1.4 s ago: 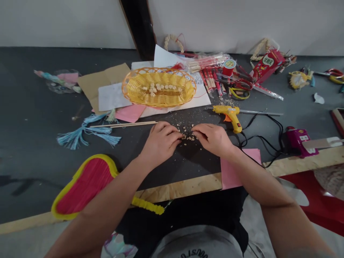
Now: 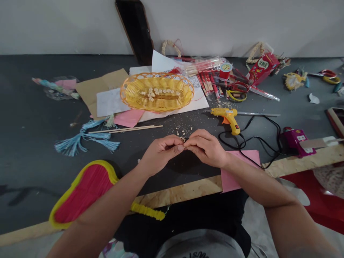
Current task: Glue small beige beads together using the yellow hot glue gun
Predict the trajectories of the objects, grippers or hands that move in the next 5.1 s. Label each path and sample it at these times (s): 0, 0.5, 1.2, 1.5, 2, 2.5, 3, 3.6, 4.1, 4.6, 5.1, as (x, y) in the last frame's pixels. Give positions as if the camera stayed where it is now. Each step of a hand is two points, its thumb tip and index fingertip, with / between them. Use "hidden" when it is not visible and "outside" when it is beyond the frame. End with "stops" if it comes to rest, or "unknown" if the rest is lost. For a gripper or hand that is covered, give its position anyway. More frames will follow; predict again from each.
scissors with yellow and red handles: (236, 91) (236, 91) (236, 91) (236, 91) (202, 148) (183, 145) (185, 145) (185, 145) (188, 141) (185, 142) (189, 140)
small beige bead cluster: (184, 145) (185, 145) (182, 145) (181, 145) (168, 133) (167, 136) (169, 137) (168, 136) (172, 134) (169, 133) (168, 132)
left hand: (187, 146)/(184, 152) (188, 148)/(184, 153) (181, 147)/(182, 148) (181, 146)/(183, 146) (169, 135)/(169, 137) (171, 135)/(171, 135) (173, 137)/(171, 139) (172, 137)/(171, 139) (175, 136)/(171, 134) (172, 134)/(167, 133) (171, 132)/(167, 131)
right hand: (187, 146)/(183, 148) (188, 145)/(185, 149) (235, 95)/(230, 84) (239, 93)/(234, 79) (196, 139)/(193, 115) (182, 154)/(180, 133) (182, 157)/(178, 135) (182, 154)/(177, 135) (184, 148)/(184, 131) (185, 147)/(181, 133) (187, 145)/(184, 132)

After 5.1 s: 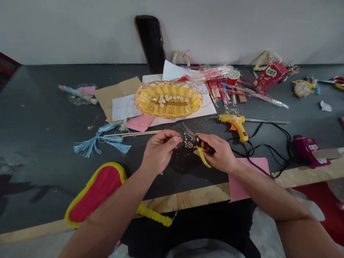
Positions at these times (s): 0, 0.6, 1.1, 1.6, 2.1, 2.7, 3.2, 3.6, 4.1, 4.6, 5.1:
scissors with yellow and red handles: (199, 146) (196, 150) (196, 150) (196, 149) (195, 150) (195, 151) (195, 149) (205, 140) (243, 88) (237, 99) (245, 100)
small beige bead cluster: (180, 138) (179, 141) (180, 142) (180, 143) (180, 144) (181, 145) (181, 144) (181, 139) (178, 141) (175, 136) (176, 136)
left hand: (182, 138)/(177, 136) (183, 141)/(177, 140) (184, 143)/(181, 142) (185, 144)/(181, 145) (185, 145)/(181, 146) (185, 147)/(181, 147) (185, 145)/(184, 144) (184, 141)/(180, 141) (182, 142)/(181, 139) (179, 138)/(175, 135) (177, 138)/(174, 134)
right hand: (196, 150)/(193, 137) (194, 153)/(189, 140) (193, 155)/(190, 141) (196, 153)/(188, 141) (192, 157)/(190, 140) (192, 157)/(188, 142) (198, 151)/(188, 141) (206, 142)/(201, 123) (248, 95)/(244, 85) (236, 97)/(231, 92) (203, 134)/(196, 134)

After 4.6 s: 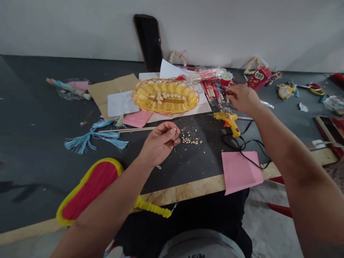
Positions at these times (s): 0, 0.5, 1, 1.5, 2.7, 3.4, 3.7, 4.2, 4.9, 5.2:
yellow hot glue gun: (229, 120) (229, 120) (229, 120) (229, 120) (229, 118) (217, 121) (210, 127) stops
scissors with yellow and red handles: (230, 98) (237, 99) stops
small beige bead cluster: (175, 130) (176, 130) (182, 136) (183, 135) (183, 135) (180, 132) (176, 128) stops
left hand: (179, 131)/(175, 129) (177, 131)/(174, 128) (184, 138)/(181, 133) (185, 137)/(184, 135) (186, 137)/(182, 132) (181, 133)/(180, 129) (177, 129)/(174, 126) stops
right hand: (229, 97)/(225, 92) (200, 131)/(193, 130) (194, 135)/(194, 136) (192, 135)/(192, 135) (231, 125)/(234, 129) (213, 132)/(210, 131) (213, 134)/(204, 141) (211, 136)/(204, 144) (210, 137)/(206, 146) (210, 137)/(207, 146)

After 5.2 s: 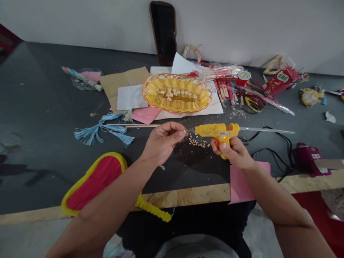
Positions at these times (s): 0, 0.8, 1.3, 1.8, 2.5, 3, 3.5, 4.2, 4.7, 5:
yellow hot glue gun: (220, 133) (220, 134) (225, 129) (243, 127) stops
small beige bead cluster: (186, 131) (185, 131) (182, 131) (187, 133) (185, 132) (191, 138) (193, 140) (193, 139) (196, 143) (196, 144)
left hand: (188, 133)/(183, 130) (187, 133)/(182, 130) (187, 133)/(181, 130) (190, 136)/(184, 132) (189, 134)/(184, 130) (193, 139)/(189, 136) (194, 141)/(191, 138) (195, 141)/(191, 137) (197, 145)/(192, 141) (198, 146)/(193, 142)
right hand: (222, 144)/(216, 152) (221, 144)/(215, 151) (230, 130)/(219, 137) (245, 124)/(252, 135) (201, 136)/(197, 137) (197, 138)/(196, 138) (195, 141)/(194, 142) (195, 141)/(196, 137) (199, 145)/(196, 143) (198, 145)/(196, 146)

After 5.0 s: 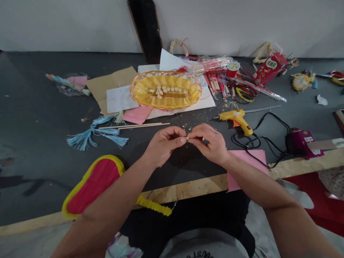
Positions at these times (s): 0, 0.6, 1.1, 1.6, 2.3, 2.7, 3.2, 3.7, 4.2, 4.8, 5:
small beige bead cluster: (187, 138) (187, 140) (188, 137) (187, 137) (188, 136) (188, 137) (187, 137) (188, 135) (181, 129) (168, 118) (166, 118)
left hand: (189, 140)/(185, 137) (189, 141)/(185, 140) (189, 139)/(185, 137) (191, 140)/(186, 135) (188, 137)/(183, 130) (189, 138)/(183, 123) (189, 137)/(184, 124) (189, 136)/(189, 134) (182, 128)/(181, 129) (169, 118)/(169, 122) (168, 119)/(167, 122)
right hand: (190, 139)/(187, 140) (191, 140)/(187, 142) (191, 136)/(189, 138) (190, 135)/(188, 139) (192, 135)/(190, 133) (189, 139)/(184, 136) (189, 139)/(188, 139) (191, 136)/(191, 137) (193, 135)/(202, 134) (196, 127)/(198, 128) (198, 125)/(199, 135)

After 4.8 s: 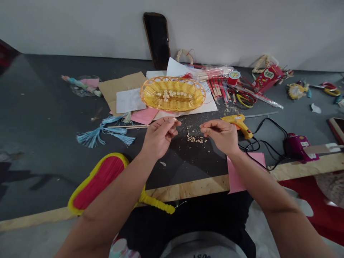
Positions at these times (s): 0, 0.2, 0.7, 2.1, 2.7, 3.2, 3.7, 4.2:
yellow hot glue gun: (237, 122) (237, 122) (237, 122) (237, 122) (237, 122) (238, 119) (230, 118) (218, 128)
small beige bead cluster: (175, 119) (174, 119) (174, 118) (182, 124) (184, 125) (185, 128) (183, 128) (186, 130)
left hand: (177, 119)/(176, 122) (176, 119)/(174, 122) (175, 118)/(174, 123) (184, 124)/(183, 127) (185, 126)/(184, 127) (188, 130)/(185, 130) (187, 127)/(185, 129) (188, 130)/(186, 132)
right hand: (201, 129)/(202, 130) (203, 126)/(203, 136) (206, 131)/(202, 131) (203, 129)/(200, 131) (253, 123)/(249, 123) (241, 124)/(243, 129) (226, 128)/(218, 129) (223, 134)/(214, 140)

